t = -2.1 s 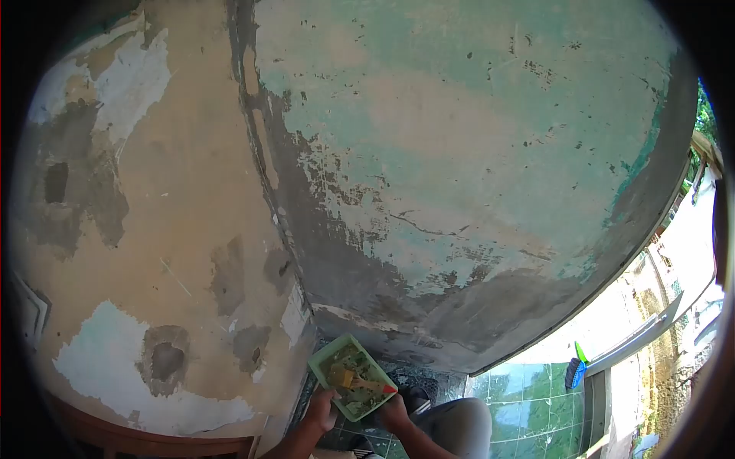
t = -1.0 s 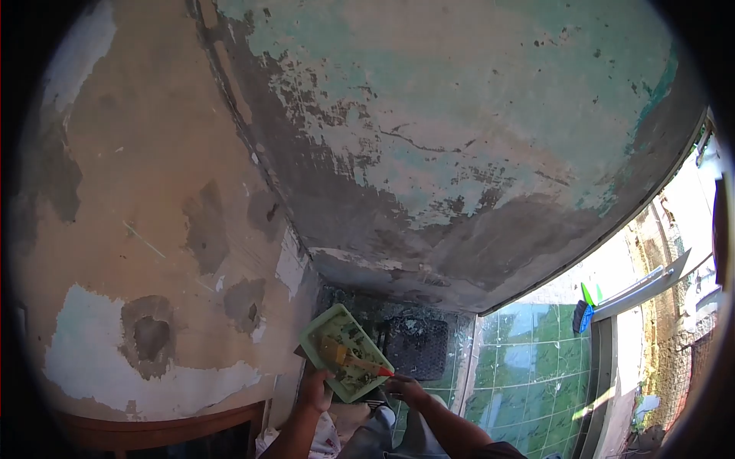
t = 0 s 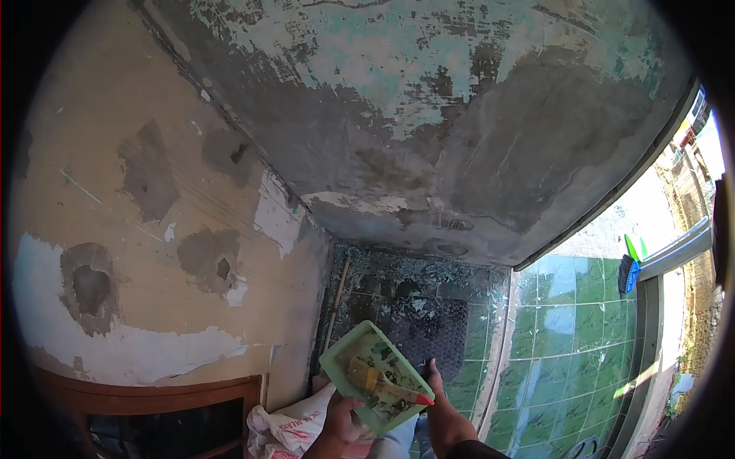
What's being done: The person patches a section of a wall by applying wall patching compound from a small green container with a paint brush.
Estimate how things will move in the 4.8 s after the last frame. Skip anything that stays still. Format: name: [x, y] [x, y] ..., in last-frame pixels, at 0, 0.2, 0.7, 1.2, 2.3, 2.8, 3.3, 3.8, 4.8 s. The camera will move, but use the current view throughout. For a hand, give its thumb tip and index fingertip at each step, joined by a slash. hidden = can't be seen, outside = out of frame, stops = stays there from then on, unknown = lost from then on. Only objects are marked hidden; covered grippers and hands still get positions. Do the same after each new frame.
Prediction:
small green container: [376, 378] [360, 369] [290, 344] [275, 310] outside hidden hidden hidden hidden
paint brush with red-tipped handle: [388, 388] [373, 379] [304, 353] [283, 314] outside hidden hidden hidden hidden
metal putty knife: hidden hidden [236, 349] [229, 327] hidden hidden hidden hidden hidden
left hand: [359, 402]/[361, 376] [340, 397]/[343, 369] [268, 375]/[277, 344] [255, 330]/[268, 320] unknown
right hand: [431, 360]/[417, 358] [423, 368]/[413, 375] [592, 323]/[586, 318] [684, 226]/[683, 221] unknown

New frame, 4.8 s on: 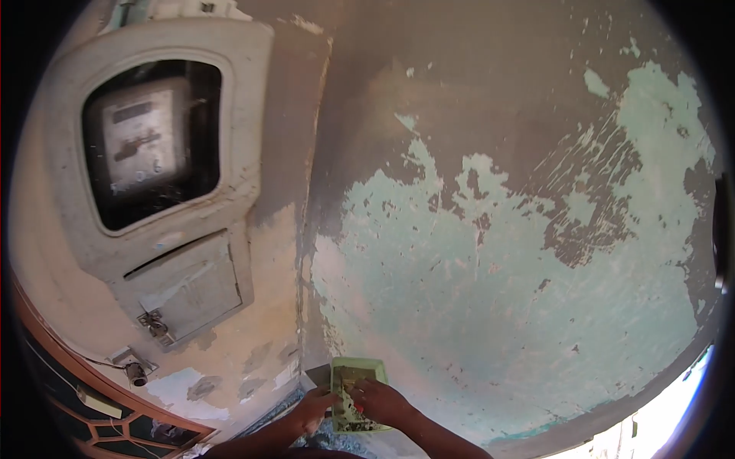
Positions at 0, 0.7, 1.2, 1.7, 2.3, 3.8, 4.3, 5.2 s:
small green container: [358, 390] [343, 370] [353, 370] [341, 377] [362, 377] [368, 399] [372, 401] [345, 340]
paint brush with red-tipped handle: [354, 391] [643, 106] [620, 105] [634, 207] [559, 313] [366, 396] [379, 395] [436, 136]
metal putty knife: [320, 376] [297, 365] [308, 365] [296, 372] [319, 367] [326, 383] [331, 384] [292, 335]
left hand: [341, 396]/[344, 391] [321, 373]/[324, 369] [332, 372]/[336, 369] [321, 380]/[324, 375] [336, 378]/[340, 373] [348, 398]/[354, 395] [355, 399]/[359, 397] [319, 334]/[326, 337]
right hand: [361, 404]/[349, 391] [651, 112]/[647, 108] [625, 112]/[620, 108] [639, 219]/[636, 218] [566, 320]/[569, 320] [375, 404]/[366, 393] [386, 403]/[379, 395] [435, 144]/[443, 141]

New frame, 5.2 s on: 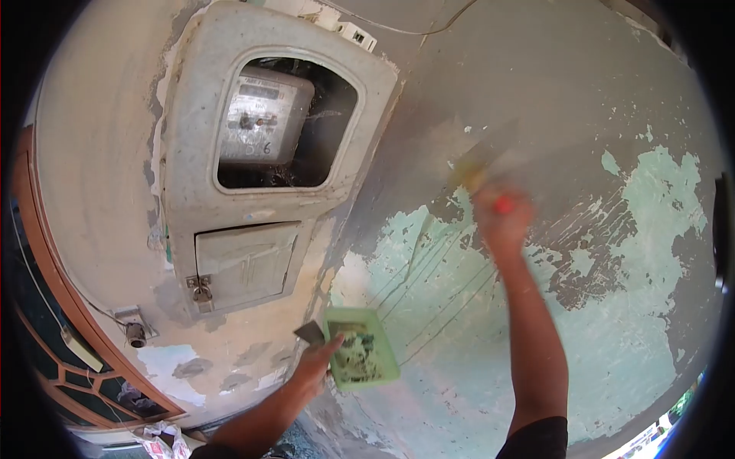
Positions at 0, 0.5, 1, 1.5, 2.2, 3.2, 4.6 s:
small green container: [361, 348] [329, 394] [326, 389] [329, 393] [348, 392] [351, 394] [366, 402]
paint brush with red-tipped handle: [481, 187] [479, 158] [486, 116] [499, 136] [484, 224] [561, 266] [583, 274]
metal putty knife: [311, 334] [286, 382] [284, 384] [284, 381] [304, 375] [310, 376] [328, 379]
left hand: [339, 338]/[342, 343] [313, 385]/[315, 386] [311, 389]/[314, 388] [308, 388]/[315, 390] [327, 387]/[333, 387] [331, 390]/[336, 389] [348, 394]/[350, 391]
right hand: [479, 194]/[486, 192] [479, 164]/[483, 166] [480, 117]/[486, 124] [495, 138]/[501, 149] [488, 227]/[495, 225] [579, 272]/[577, 272] [585, 285]/[585, 284]

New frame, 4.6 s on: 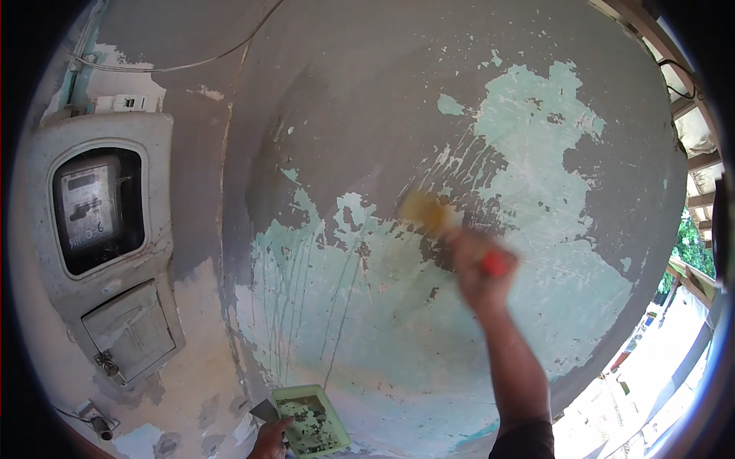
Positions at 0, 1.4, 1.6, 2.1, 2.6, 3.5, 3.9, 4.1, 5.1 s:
small green container: [310, 421] [298, 414] [297, 415] [283, 422] [282, 420] [259, 430] [262, 431] [261, 429] [290, 416]
paint brush with red-tipped handle: [451, 232] [439, 193] [540, 89] [442, 146] [339, 180] [247, 178] [235, 230] [242, 238] [294, 408]
metal putty knife: [265, 412] [257, 414] [256, 414] [239, 420] [239, 417] [217, 432] [219, 431] [221, 430] [249, 410]
left hand: [288, 420]/[292, 417] [272, 421]/[276, 420] [276, 419]/[282, 417] [261, 423]/[269, 421] [263, 421]/[268, 419] [241, 435]/[246, 433] [244, 436]/[250, 435] [243, 431]/[250, 429] [275, 414]/[280, 413]
right hand: [459, 242]/[459, 241] [462, 186]/[454, 187] [544, 90]/[536, 91] [438, 159]/[431, 160] [331, 200]/[334, 203] [240, 193]/[247, 188] [234, 235]/[241, 232] [242, 245]/[247, 245] [296, 417]/[290, 406]

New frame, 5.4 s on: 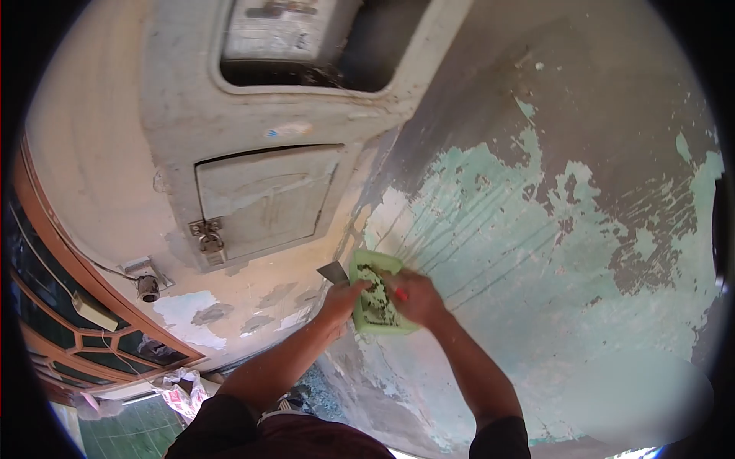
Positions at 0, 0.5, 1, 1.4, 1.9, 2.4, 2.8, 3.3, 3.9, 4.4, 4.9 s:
small green container: [382, 294] [363, 289] [355, 333] [353, 336] [363, 335] [363, 333] [362, 334] [358, 333] [372, 335] [367, 344] [358, 345]
paint brush with red-tipped handle: [392, 286] [414, 191] [392, 192] [483, 88] [516, 29] [548, 29] [550, 35] outside [570, 70] [522, 81] [523, 147]
metal putty knife: [334, 274] [315, 278] [311, 321] [310, 323] [318, 324] [318, 322] [317, 324] [314, 326] [327, 321] [320, 328] [311, 327]
left hand: [368, 281]/[370, 287] [347, 281]/[350, 286] [342, 329]/[346, 333] [340, 331]/[342, 335] [348, 329]/[352, 331] [350, 329]/[353, 331] [349, 330]/[353, 333] [341, 328]/[345, 327] [357, 327]/[360, 327] [351, 337]/[356, 338] [338, 339]/[342, 337]
right hand: [392, 291]/[387, 279] [414, 195]/[413, 188] [388, 197]/[391, 189] [461, 100]/[462, 92] [510, 36]/[512, 29] [534, 43]/[533, 40] [524, 55]/[528, 51] [555, 2]/outside [566, 82]/[573, 81] [522, 90]/[530, 83] [532, 160]/[539, 159]

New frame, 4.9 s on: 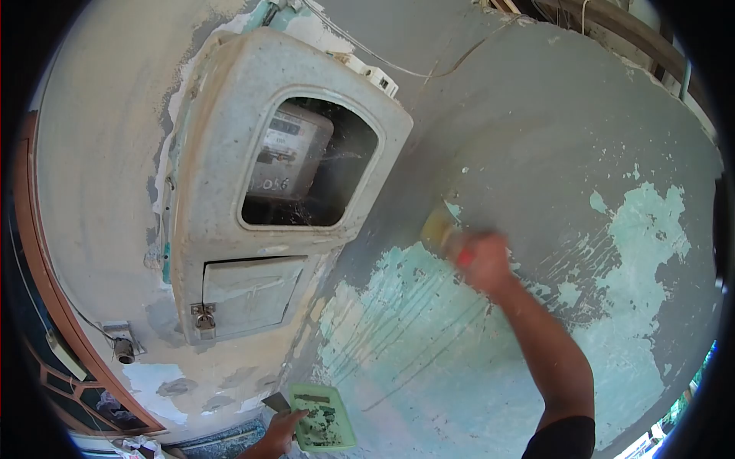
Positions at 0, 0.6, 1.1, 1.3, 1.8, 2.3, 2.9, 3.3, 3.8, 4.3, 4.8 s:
small green container: [322, 418] [330, 419] [316, 424] [314, 424] [337, 428] [369, 443] [371, 454] [371, 440] [366, 427] [364, 424] [352, 431]
paint brush with red-tipped handle: [449, 242] [447, 301] [492, 309] [585, 292] [595, 357] [397, 443] [392, 450] [508, 398] [660, 311] [668, 323] [541, 362]
metal putty knife: [277, 403] [287, 403] [273, 406] [271, 408] [299, 405] [338, 418] [343, 425] [341, 417] [336, 415] [331, 413] [315, 416]
left hand: [303, 412]/[306, 412] [314, 413]/[317, 415] [296, 418]/[301, 417] [298, 417]/[304, 415] [312, 420]/[318, 417] [356, 431]/[358, 435] [353, 447]/[357, 445] [355, 428]/[358, 432] [351, 420]/[355, 422] [344, 417]/[349, 419] [325, 420]/[330, 420]
right hand: [457, 251]/[463, 250] [460, 305]/[464, 309] [494, 320]/[498, 322] [579, 298]/[577, 312] [585, 361]/[583, 370] [395, 446]/[398, 437] [393, 458]/[392, 453] [505, 408]/[511, 400] [672, 311]/[669, 311] [670, 326]/[665, 326] [554, 365]/[552, 363]

